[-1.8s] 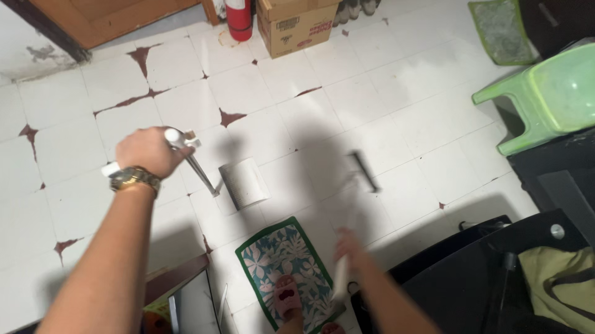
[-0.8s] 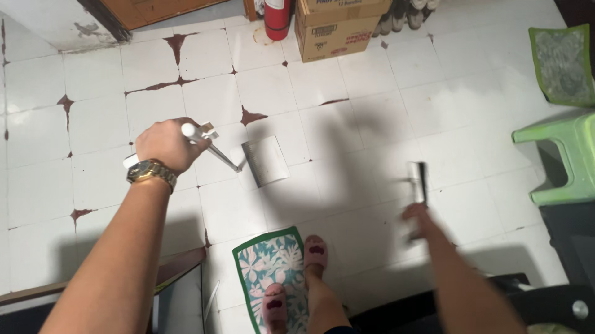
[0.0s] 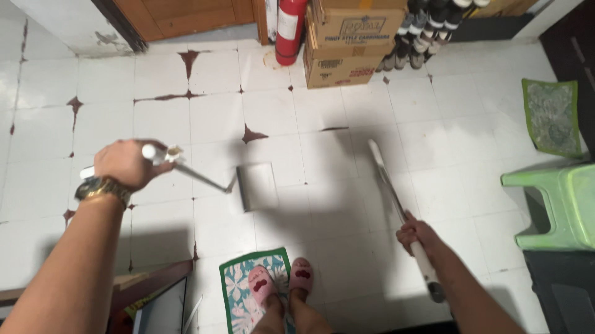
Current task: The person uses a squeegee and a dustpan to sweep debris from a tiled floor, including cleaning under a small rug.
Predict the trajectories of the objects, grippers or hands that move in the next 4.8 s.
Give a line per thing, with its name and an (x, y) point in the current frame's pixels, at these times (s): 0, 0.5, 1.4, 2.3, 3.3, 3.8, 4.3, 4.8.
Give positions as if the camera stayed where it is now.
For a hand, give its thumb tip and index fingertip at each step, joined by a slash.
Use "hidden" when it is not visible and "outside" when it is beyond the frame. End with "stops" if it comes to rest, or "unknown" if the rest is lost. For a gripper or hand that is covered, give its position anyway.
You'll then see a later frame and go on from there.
white long-handled dustpan: (252, 187) (229, 203) (230, 218) (236, 214) (223, 231) (232, 224) (219, 234) (225, 239)
long-handled squeegee broom: (394, 198) (275, 233) (287, 227) (317, 199) (267, 230) (348, 159) (274, 226) (353, 173)
left hand: (176, 167)/(166, 153) (198, 192)/(192, 185) (200, 187)/(190, 178) (167, 213)/(152, 207) (163, 228)/(146, 227) (172, 231)/(154, 232) (165, 239)/(151, 239) (161, 254)/(144, 246)
right hand: (402, 227)/(401, 212) (294, 257)/(293, 244) (303, 246)/(308, 253) (318, 221)/(314, 228) (282, 246)/(280, 248) (354, 170)/(354, 167) (291, 237)/(286, 236) (360, 186)/(352, 182)

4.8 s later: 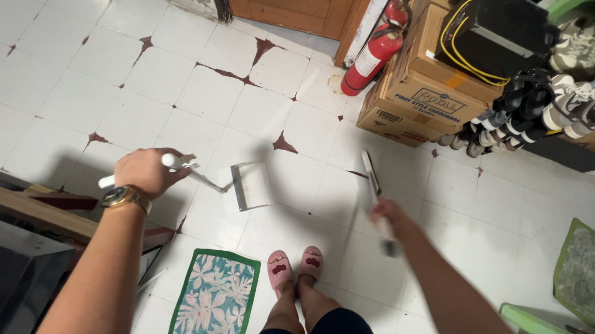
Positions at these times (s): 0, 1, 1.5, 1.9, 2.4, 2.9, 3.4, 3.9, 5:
white long-handled dustpan: (244, 186) (248, 177) (260, 152) (260, 150) (268, 147) (265, 147) (263, 148) (259, 160) (246, 146)
long-handled squeegee broom: (375, 188) (354, 146) (333, 139) (347, 113) (339, 119) (319, 138) (338, 109) (294, 180) (301, 128)
left hand: (190, 172)/(179, 160) (189, 186)/(174, 181) (206, 174)/(187, 178) (208, 172)/(189, 176) (218, 163)/(203, 168) (217, 161)/(201, 165) (218, 159)/(205, 162) (212, 164)/(197, 169) (197, 152)/(183, 154)
right hand: (376, 203)/(370, 196) (351, 159)/(352, 162) (352, 154)/(342, 144) (345, 121)/(343, 125) (370, 128)/(354, 124) (333, 166)/(325, 160) (365, 123)/(359, 128) (326, 198)/(309, 191) (331, 137)/(317, 134)

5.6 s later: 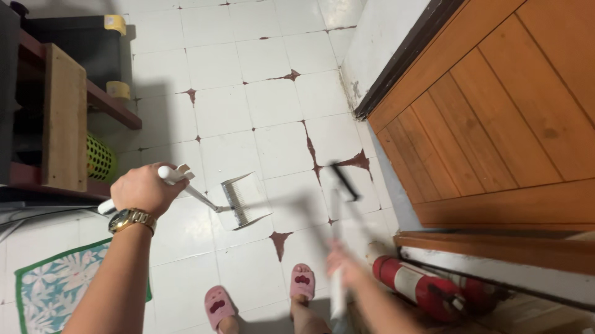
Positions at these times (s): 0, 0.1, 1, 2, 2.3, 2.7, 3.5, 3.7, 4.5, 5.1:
white long-handled dustpan: (241, 202) (241, 203) (231, 205) (201, 223) (205, 224) (199, 233) (204, 171) (197, 172) (189, 143) (176, 107)
long-handled squeegee broom: (336, 218) (308, 236) (282, 233) (274, 241) (323, 208) (261, 241) (320, 218) (306, 218) (251, 304) (261, 151)
left hand: (187, 182)/(174, 174) (195, 181)/(181, 174) (197, 179)/(184, 170) (156, 196)/(138, 200) (156, 199)/(138, 202) (151, 206)/(134, 207) (149, 268)/(134, 270) (149, 256)/(132, 263) (160, 199)/(142, 208) (129, 168)/(110, 180)
right hand: (338, 249)/(335, 245) (314, 269)/(312, 262) (290, 271)/(284, 255) (309, 278)/(292, 263) (351, 238)/(340, 228) (283, 270)/(272, 257) (331, 228)/(323, 218) (324, 237)/(314, 226) (274, 288)/(267, 283) (281, 151)/(285, 150)

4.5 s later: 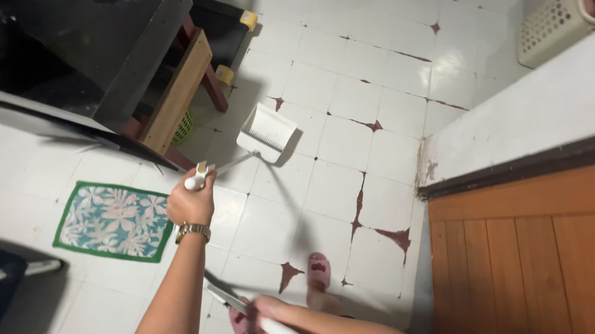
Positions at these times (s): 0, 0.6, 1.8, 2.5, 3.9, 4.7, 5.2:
white long-handled dustpan: (267, 135) (274, 99) (283, 82) (279, 103) (281, 88) (284, 86) (290, 89)
long-handled squeegee broom: (238, 305) (321, 169) (294, 208) (390, 157) (325, 184) (384, 124) (360, 119)
left hand: (216, 174)/(197, 173) (207, 136)/(186, 137) (224, 85)/(203, 81) (231, 87)/(208, 81) (252, 49)/(241, 41) (246, 57)/(226, 53) (259, 63)/(244, 61)
right hand: (266, 304)/(262, 293) (338, 179)/(344, 181) (316, 216)/(326, 214) (429, 174)/(424, 168) (299, 198)/(300, 191) (380, 137)/(376, 135) (388, 144)/(379, 136)

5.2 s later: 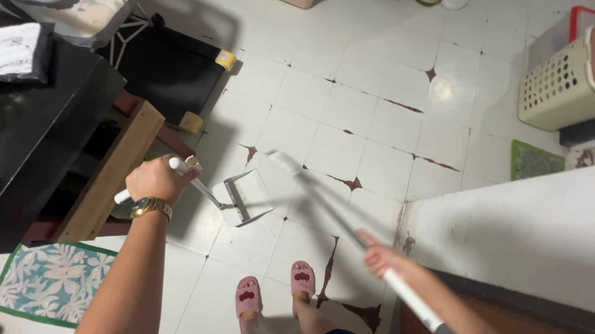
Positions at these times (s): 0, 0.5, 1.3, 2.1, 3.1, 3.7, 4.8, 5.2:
white long-handled dustpan: (241, 199) (238, 204) (225, 219) (219, 221) (215, 225) (214, 226) (203, 221) (199, 224)
long-handled squeegee broom: (335, 214) (318, 222) (361, 222) (355, 190) (363, 209) (282, 217) (289, 220) (349, 196)
left hand: (199, 174)/(181, 170) (199, 176)/(179, 174) (172, 202)/(154, 194) (171, 206)/(156, 198) (167, 208)/(152, 201) (167, 209)/(152, 200) (166, 196)/(152, 191) (165, 209)/(151, 201)
right hand: (364, 257)/(358, 235) (321, 258)/(319, 244) (353, 232)/(352, 238) (359, 216)/(355, 202) (360, 233)/(357, 224) (302, 235)/(293, 225) (327, 249)/(317, 237) (342, 206)/(346, 206)

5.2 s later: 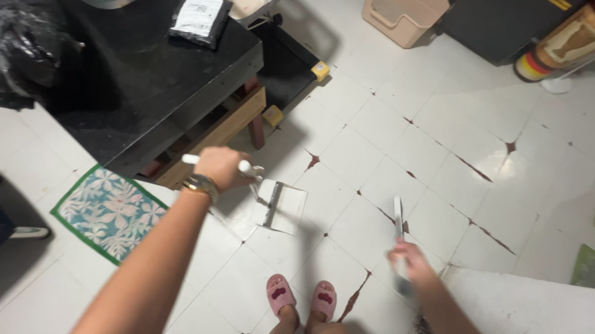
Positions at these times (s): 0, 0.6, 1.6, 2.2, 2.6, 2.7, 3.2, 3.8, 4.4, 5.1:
white long-handled dustpan: (278, 206) (275, 206) (285, 175) (274, 166) (271, 163) (270, 165) (253, 191) (228, 216) (220, 216) (203, 249)
long-handled squeegee broom: (400, 232) (352, 223) (408, 155) (321, 182) (356, 131) (351, 127) (316, 186) (302, 187) (300, 193) (284, 225)
left hand: (256, 183)/(246, 171) (274, 183)/(266, 174) (234, 166)/(215, 167) (230, 160)/(210, 168) (235, 150)/(215, 153) (237, 150)/(217, 154) (195, 208)/(175, 217) (174, 238)/(152, 250) (161, 233)/(139, 247) (117, 279)/(94, 290)
right hand: (389, 239)/(393, 240) (376, 242)/(365, 231) (421, 167)/(412, 158) (360, 207)/(342, 198) (375, 139)/(373, 144) (360, 136)/(361, 141) (352, 190)/(337, 186) (339, 190)/(319, 183) (350, 191)/(328, 186) (343, 240)/(326, 229)

